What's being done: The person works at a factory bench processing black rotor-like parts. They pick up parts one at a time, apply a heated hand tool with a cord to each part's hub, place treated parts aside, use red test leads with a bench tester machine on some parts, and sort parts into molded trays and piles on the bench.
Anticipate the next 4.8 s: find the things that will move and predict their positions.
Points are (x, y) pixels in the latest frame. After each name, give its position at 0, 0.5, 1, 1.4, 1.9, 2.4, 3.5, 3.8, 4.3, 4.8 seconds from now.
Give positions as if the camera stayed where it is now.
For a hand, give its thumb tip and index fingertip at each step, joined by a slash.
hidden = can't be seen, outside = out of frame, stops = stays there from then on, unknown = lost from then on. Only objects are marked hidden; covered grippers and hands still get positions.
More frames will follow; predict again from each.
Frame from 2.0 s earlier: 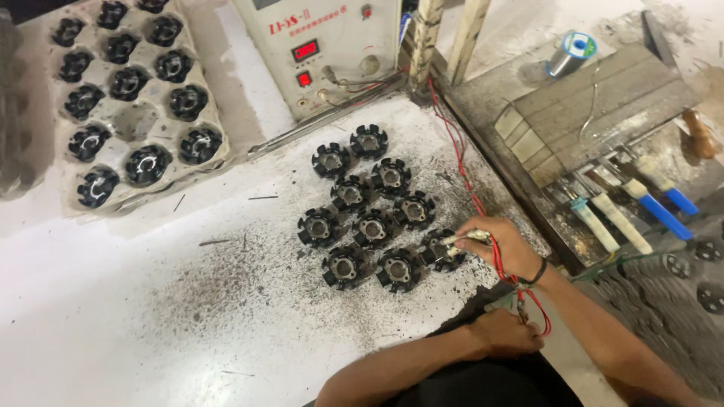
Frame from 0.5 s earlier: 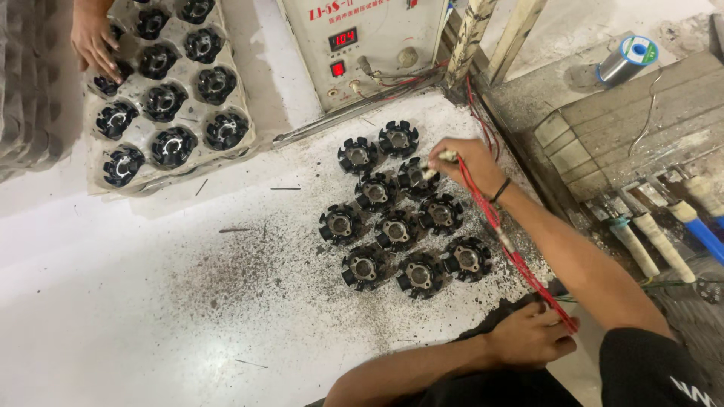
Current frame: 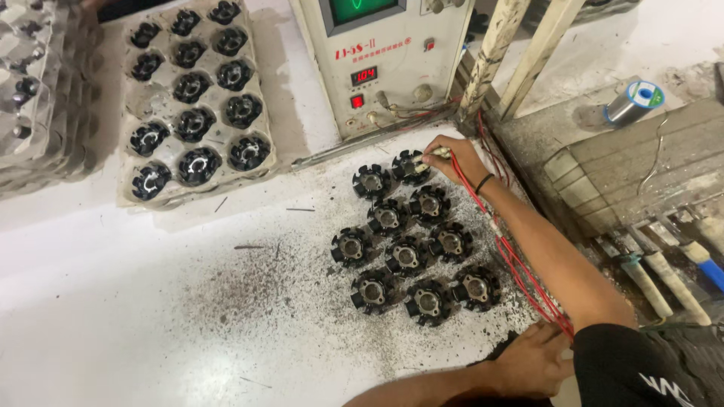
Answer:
red test leads with probes: (446, 154) (398, 164) (419, 199) (431, 225) (439, 245) (466, 296) (386, 233) (376, 238) (649, 88) (578, 70)
left hand: (564, 376)/(584, 357) (565, 375)/(591, 341) (570, 389)/(581, 378) (577, 398)/(579, 389) (577, 404)/(573, 397) outside (567, 397)/(588, 382) (570, 386)/(591, 372) (568, 368)/(585, 358) (520, 325)/(537, 300)
right hand: (416, 156)/(421, 150) (376, 170)/(379, 164) (398, 210)/(399, 203) (410, 235)/(412, 229) (418, 251)/(422, 243) (443, 303)/(447, 294) (368, 241)/(370, 236) (359, 242)/(364, 236) (630, 131)/(639, 123) (607, 47)/(602, 26)

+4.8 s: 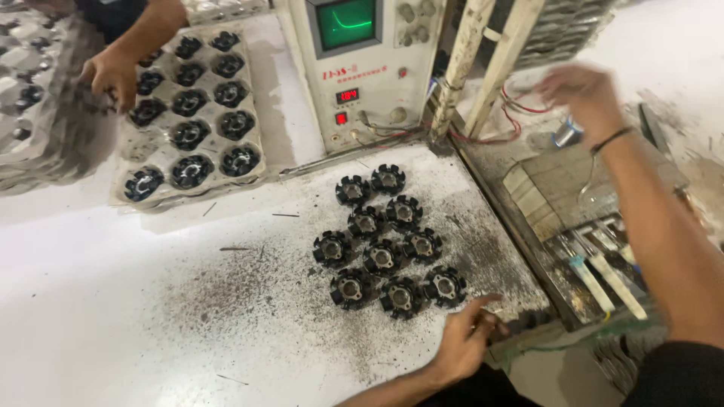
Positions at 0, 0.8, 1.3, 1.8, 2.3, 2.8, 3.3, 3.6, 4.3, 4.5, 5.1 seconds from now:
red test leads with probes: (523, 102) (430, 146) stops
clear molded plastic tray: hidden hidden hidden hidden hidden outside outside (178, 389) (211, 378) (206, 387) (222, 356)
length of solder wire: hidden (251, 354) (217, 402) (214, 387) (214, 387) (214, 387) hidden hidden hidden hidden hidden
black rotor part: (331, 249) (331, 249) hidden hidden hidden hidden (317, 246) (319, 256) (269, 243) (228, 239) (241, 233)
left hand: (485, 324)/(500, 300) outside outside/(250, 387) (251, 379)/(255, 387) outside outside (199, 326)/(197, 331) (287, 230)/(280, 231) (219, 268)/(205, 237) (219, 272)/(200, 232) (232, 258)/(219, 229)
right hand: (544, 85)/(540, 69) (281, 260)/(280, 263) (237, 341)/(207, 318) (269, 331)/(240, 308) (276, 323)/(251, 303) (248, 334)/(221, 316) (317, 266)/(304, 232) (326, 280)/(310, 246) (277, 265)/(255, 226) (235, 262)/(223, 228) (331, 206)/(340, 174)

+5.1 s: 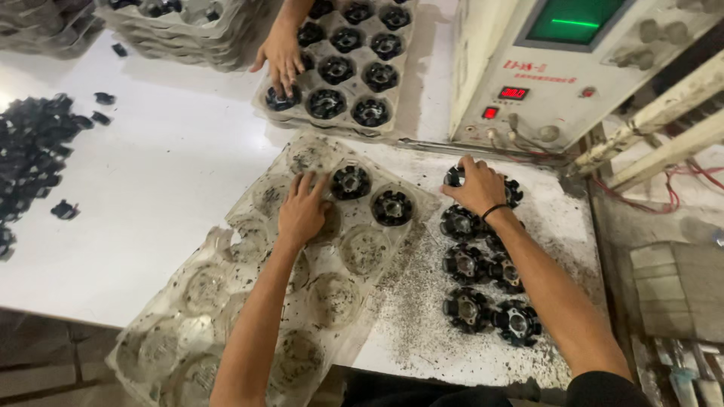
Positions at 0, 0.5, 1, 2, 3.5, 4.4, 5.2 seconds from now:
clear molded plastic tray: (277, 277) (285, 272) (285, 272) (285, 272) (290, 285) (291, 286) (285, 286)
black rotor part: (460, 180) (413, 215) (320, 221) stops
black rotor part: (509, 192) (509, 192) (509, 192) (504, 229) (336, 295) stops
black rotor part: (464, 263) (464, 263) (469, 264) (481, 264) outside stops
black rotor part: (506, 271) (506, 271) (506, 271) hidden (249, 247) (247, 240) (247, 240)
black rotor part: (467, 309) (468, 314) (465, 313) (310, 160) stops
black rotor part: (518, 322) (518, 322) (518, 322) (518, 322) (518, 322) (392, 314) (315, 29)
left hand: (329, 200)/(331, 169) (446, 325)/(456, 302) (467, 336)/(470, 311) (464, 292)/(471, 261) (228, 282)/(214, 266) (246, 268)/(223, 249) outside/(165, 382)
right hand: (437, 195)/(459, 170) (408, 237)/(404, 203) (331, 236)/(322, 224) (487, 250)/(510, 243) (249, 280)/(256, 249) (399, 344)/(379, 299) (364, 167)/(377, 166)

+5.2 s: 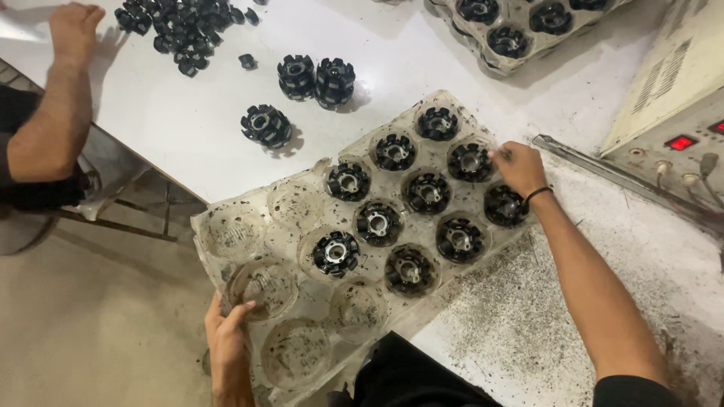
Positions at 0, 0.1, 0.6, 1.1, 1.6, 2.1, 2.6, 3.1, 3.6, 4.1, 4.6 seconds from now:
clear molded plastic tray: (362, 237) (358, 237) (379, 196) outside outside outside outside outside stops
black rotor part: (266, 125) (266, 125) (266, 125) (266, 125) (266, 125) (266, 125) (266, 125) (266, 125) (277, 124) (457, 188) (456, 205)
left hand: (249, 305)/(243, 277) (240, 303)/(233, 271) (222, 232)/(222, 189) outside outside outside (451, 4)/(440, 20) (363, 66)/(337, 52) (296, 108)/(277, 92) (466, 204)/(455, 179) (479, 272)/(484, 249)
right hand: (485, 150)/(498, 154) (497, 145)/(507, 152) (563, 107)/(573, 111) outside (593, 29)/(641, 9) outside (504, 118)/(523, 89) (461, 152)/(473, 118) (455, 197)/(453, 160) (524, 211)/(531, 187) (506, 271)/(537, 225)

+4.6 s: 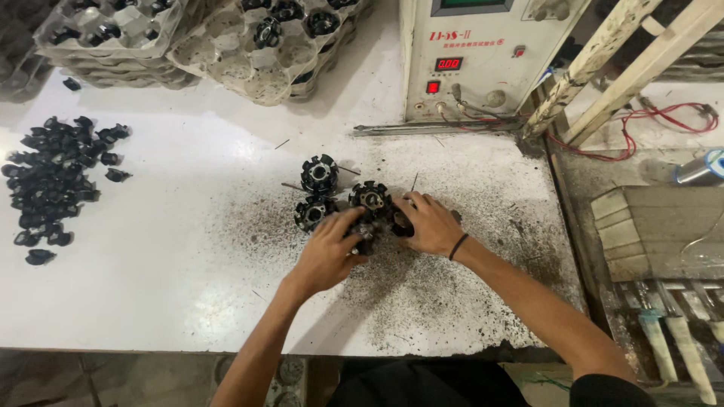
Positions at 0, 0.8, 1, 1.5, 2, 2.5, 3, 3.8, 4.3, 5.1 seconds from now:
black rotor part: (405, 218) (465, 195) (466, 199) (470, 151) stops
black rotor part: hidden (470, 251) (472, 252) (475, 197) (474, 186) (479, 184) stops
black rotor part: hidden hidden hidden hidden (411, 195) (483, 230) (481, 221) (489, 221) stops
black rotor part: (370, 200) (370, 200) (370, 200) (370, 200) (370, 200) (370, 200) (398, 197) (488, 261) (489, 260) (499, 260)
black rotor part: (316, 214) (316, 214) (316, 214) (316, 214) (316, 214) (316, 214) (316, 214) (316, 214) (359, 235) (503, 311)
left hand: (368, 260)/(363, 239) (449, 253)/(461, 238) (459, 220)/(465, 197) (476, 166)/(479, 146) (414, 213)/(413, 175) (475, 206)/(478, 182) (410, 218)/(397, 200) (467, 243)/(473, 214) (372, 254)/(360, 244) (391, 233)/(379, 212)
right hand: (393, 246)/(395, 197) (458, 213)/(473, 191) (466, 282)/(476, 260) (462, 217)/(477, 202) (466, 209)/(473, 190) (478, 261)/(485, 240) (470, 245)/(485, 232) (475, 286)/(493, 270) (481, 284)/(491, 268) (488, 334)/(507, 314)

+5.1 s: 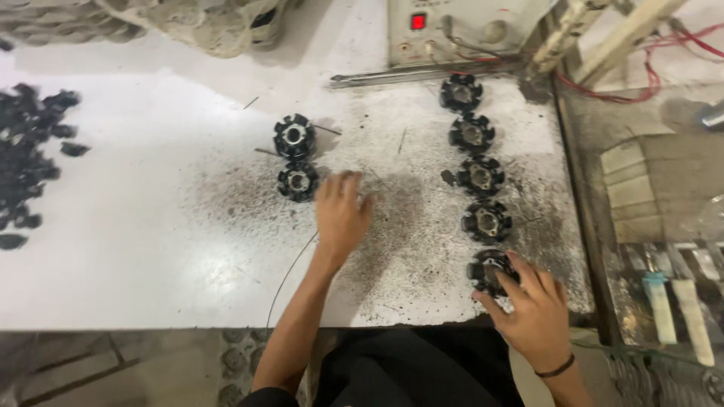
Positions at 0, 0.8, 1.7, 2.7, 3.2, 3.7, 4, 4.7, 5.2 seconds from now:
length of solder wire: (287, 275) (287, 275) (287, 275) (287, 275) (297, 284) (538, 317) (547, 327) (530, 287) (488, 264)
soldering iron with white and teal handle: (661, 308) (661, 308) (661, 308) (661, 308) (661, 308) (665, 313) (642, 361) (555, 303) (580, 373)
black rotor part: (297, 181) (410, 193) (416, 161) stops
black rotor part: (294, 136) (295, 132) (402, 213) (418, 204) stops
black rotor part: hidden hidden (290, 157) (421, 260) (427, 256) stops
left hand: (374, 194)/(360, 173) (324, 144)/(303, 134) (350, 178)/(338, 163) (412, 224)/(415, 200) (352, 188)/(351, 187) (470, 282)/(482, 277) (506, 306)/(516, 304) (503, 293)/(516, 289) (462, 287)/(473, 278)
right hand: (477, 295)/(497, 274) (407, 218)/(424, 199) (409, 227)/(417, 202) (420, 277)/(430, 258) (587, 266)/(596, 263) (654, 310)/(674, 317) (620, 348)/(638, 350) (557, 306)/(541, 257) (559, 355)/(549, 333)

